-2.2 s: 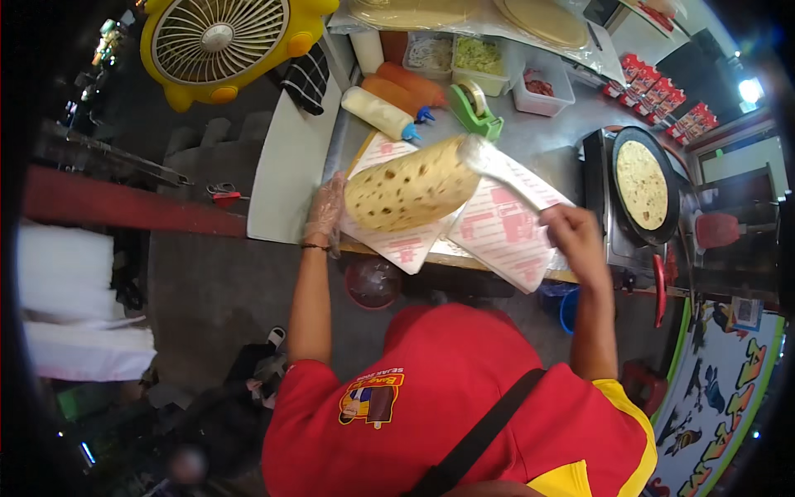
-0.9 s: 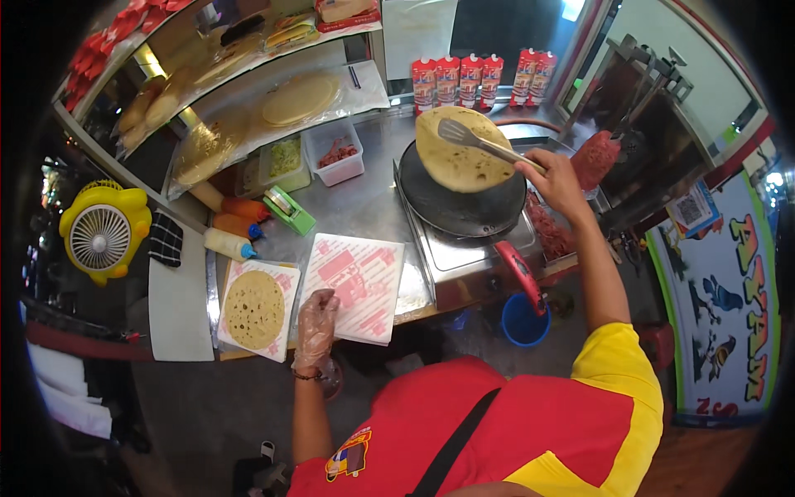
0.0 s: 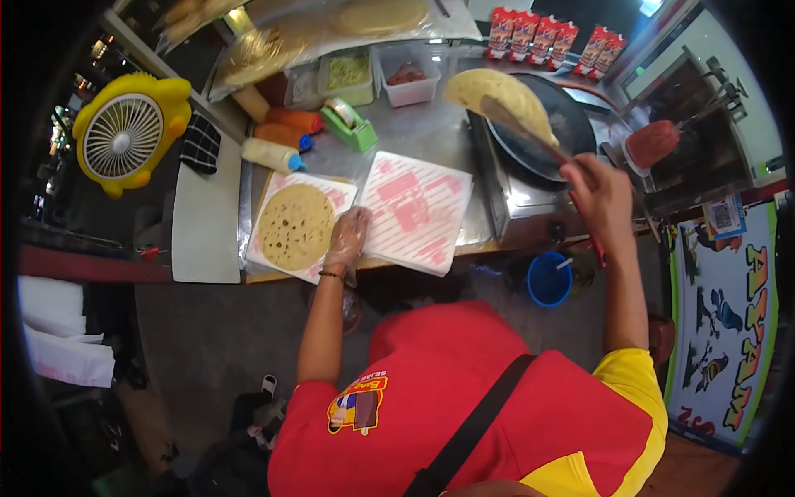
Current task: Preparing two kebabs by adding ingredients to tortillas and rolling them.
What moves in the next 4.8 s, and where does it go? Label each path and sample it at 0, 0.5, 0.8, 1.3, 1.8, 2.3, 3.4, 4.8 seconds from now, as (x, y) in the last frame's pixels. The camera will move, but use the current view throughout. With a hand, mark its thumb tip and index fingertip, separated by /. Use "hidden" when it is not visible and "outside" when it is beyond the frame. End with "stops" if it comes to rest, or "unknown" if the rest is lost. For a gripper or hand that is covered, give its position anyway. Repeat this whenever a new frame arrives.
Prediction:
toasted tortilla: (499, 104) (404, 214) stops
metal tongs: (532, 134) (455, 237) (629, 184) (588, 115) hidden hidden hidden hidden
red-capped orange sauce bottle: (294, 119) (294, 119) (294, 119) (294, 119) (300, 112) (273, 157) (318, 183) (421, 133)
left hand: (366, 210)/(362, 216) (371, 216)/(367, 217) (284, 246)/(275, 240) (269, 276)/(262, 273) (276, 244)/(268, 240) (242, 240)/(264, 235) (235, 246)/(263, 239) (356, 235)/(366, 228)
right hand: (562, 165)/(574, 165) (474, 258)/(485, 252) (632, 200)/(636, 200) (594, 128)/(598, 118) (301, 112)/(317, 98) (274, 161)/(284, 149) (313, 193)/(324, 181) (417, 139)/(425, 124)

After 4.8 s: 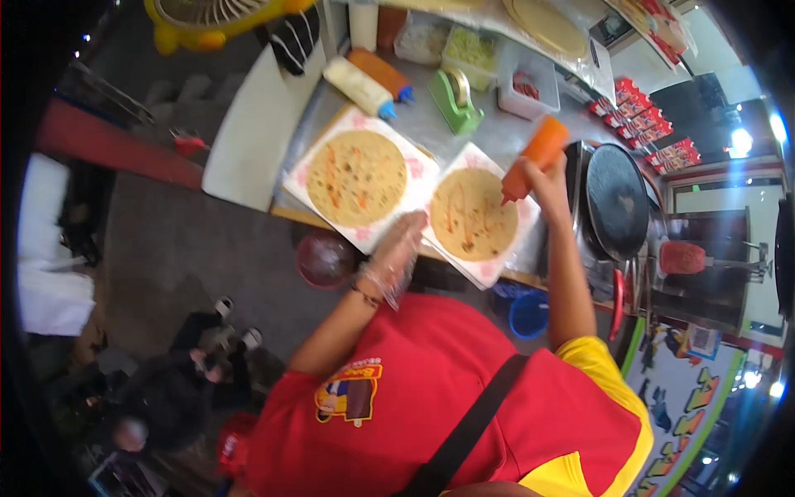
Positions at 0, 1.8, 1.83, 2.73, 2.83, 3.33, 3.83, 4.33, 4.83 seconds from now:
metal tongs: hidden (640, 271) (639, 270) (644, 288) (645, 296) (645, 298) (525, 227) (546, 243) (509, 227)
red-capped orange sauce bottle: (534, 159) (402, 64) stops
clear tub of shredded lettuce: (471, 55) (464, 78) (464, 79) (469, 87) stops
handful of shredded lettuce: hidden hidden hidden hidden hidden (482, 101) (476, 206) (471, 212) (471, 212)
left hand: (417, 216)/(424, 210) (452, 112)/(452, 111) (452, 109)/(453, 108) (477, 95)/(476, 80) (474, 91)/(474, 77) (495, 103)/(487, 93) (467, 211)/(484, 184) (487, 137)/(481, 133) (457, 85)/(456, 82)
right hand: (520, 157)/(528, 145) (636, 299)/(644, 298) (636, 297)/(645, 297) (637, 318)/(640, 315) (636, 325)/(637, 322) (638, 330)/(632, 316) (548, 256)/(556, 249) (561, 272)/(572, 260) (526, 259)/(536, 248)

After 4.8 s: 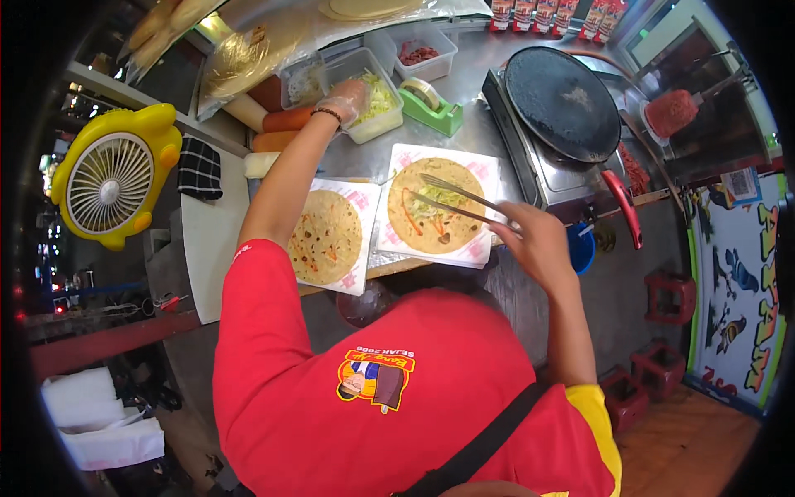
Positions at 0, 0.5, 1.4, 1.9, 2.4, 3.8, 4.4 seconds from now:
metal tongs: (462, 203) (475, 175) (469, 186) (464, 165) (500, 188) (504, 209) (367, 212)
handful of shredded lettuce: hidden hidden hidden hidden hidden (343, 83) (325, 231)
left hand: (360, 97)/(359, 94) (387, 116)/(381, 110) (412, 201)/(407, 194) (391, 188)/(386, 180) (412, 163)/(410, 154) (360, 81)/(343, 74) (324, 241)/(320, 210)
right hand: (495, 223)/(502, 205) (502, 183)/(508, 175) (504, 190)/(504, 175) (492, 180)/(495, 166) (531, 209)/(536, 191) (536, 237)/(542, 219) (402, 220)/(408, 205)

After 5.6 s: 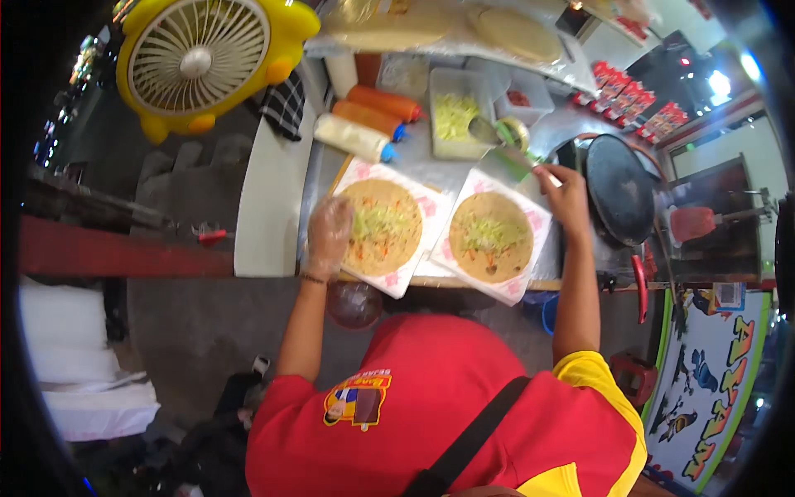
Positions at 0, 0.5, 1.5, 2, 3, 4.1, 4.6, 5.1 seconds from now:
metal tongs: (512, 149) (444, 208) (463, 175) (433, 217) (437, 214) (529, 97) (541, 89) (538, 88)
handful of shredded lettuce: (378, 222) (379, 213) (379, 220) (379, 220) (385, 208) (374, 221) stops
left hand: (354, 207)/(349, 200) (374, 227)/(370, 211) (351, 222)/(344, 211) (360, 225)/(361, 207) (382, 234)/(378, 210) (344, 329)/(340, 324) (349, 298)/(346, 290) (351, 303)/(346, 296)
right hand: (534, 169)/(536, 172) (476, 217)/(481, 202) (501, 188)/(503, 187) (459, 236)/(466, 225) (467, 226)/(471, 217) (538, 98)/(550, 101) (554, 98)/(564, 109) (554, 100)/(563, 110)

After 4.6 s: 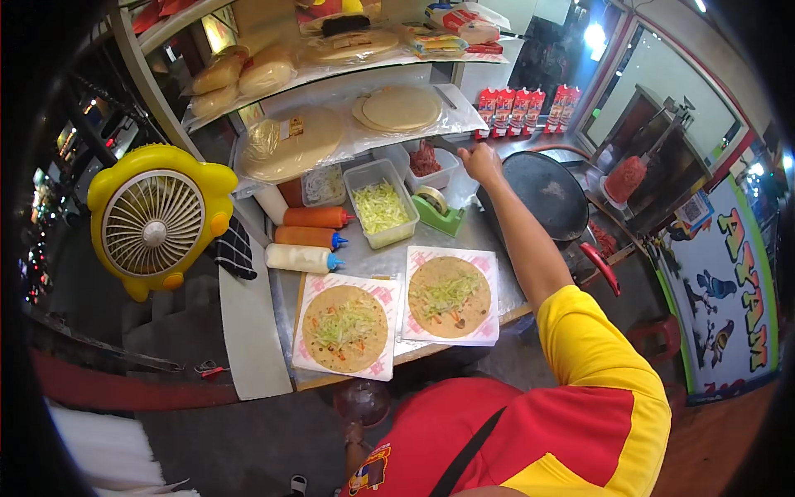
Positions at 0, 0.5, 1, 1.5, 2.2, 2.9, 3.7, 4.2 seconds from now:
metal tongs: (445, 147) (442, 147) (469, 154) (581, 195) (499, 161) (572, 200) (553, 232) (454, 281)
bunch of red meat strips: (424, 160) (427, 161) (450, 154) (552, 194) (549, 203) (551, 204) (548, 197) (548, 197)
left hand: (354, 398)/(348, 391) (357, 402)/(351, 397) (370, 397)/(365, 392) (392, 394)/(386, 391) (397, 405)/(391, 403) (376, 400)/(370, 399) (433, 296)/(429, 291) (396, 308)/(392, 305)
right hand: (458, 150)/(472, 154) (459, 151)/(471, 155) (493, 161)/(500, 171) (596, 200)/(600, 203) (523, 166)/(535, 165) (591, 204)/(597, 203) (580, 244)/(576, 231) (480, 276)/(476, 267)

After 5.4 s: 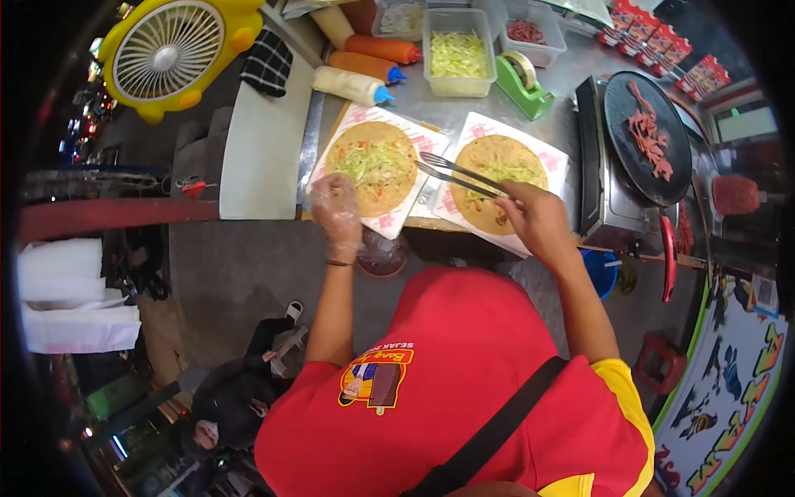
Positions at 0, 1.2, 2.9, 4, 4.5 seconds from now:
metal tongs: (463, 176) (564, 235) (545, 228) (560, 206) (557, 237)
left hand: (357, 176)/(351, 174) (450, 217)/(446, 188) (391, 12)/(388, 9) (472, 115)/(472, 113) (425, 19)/(422, 11)
right hand: (501, 197)/(506, 183) (581, 262)/(583, 262) (561, 266)/(571, 257) (576, 241)/(588, 229) (569, 284)/(582, 275)

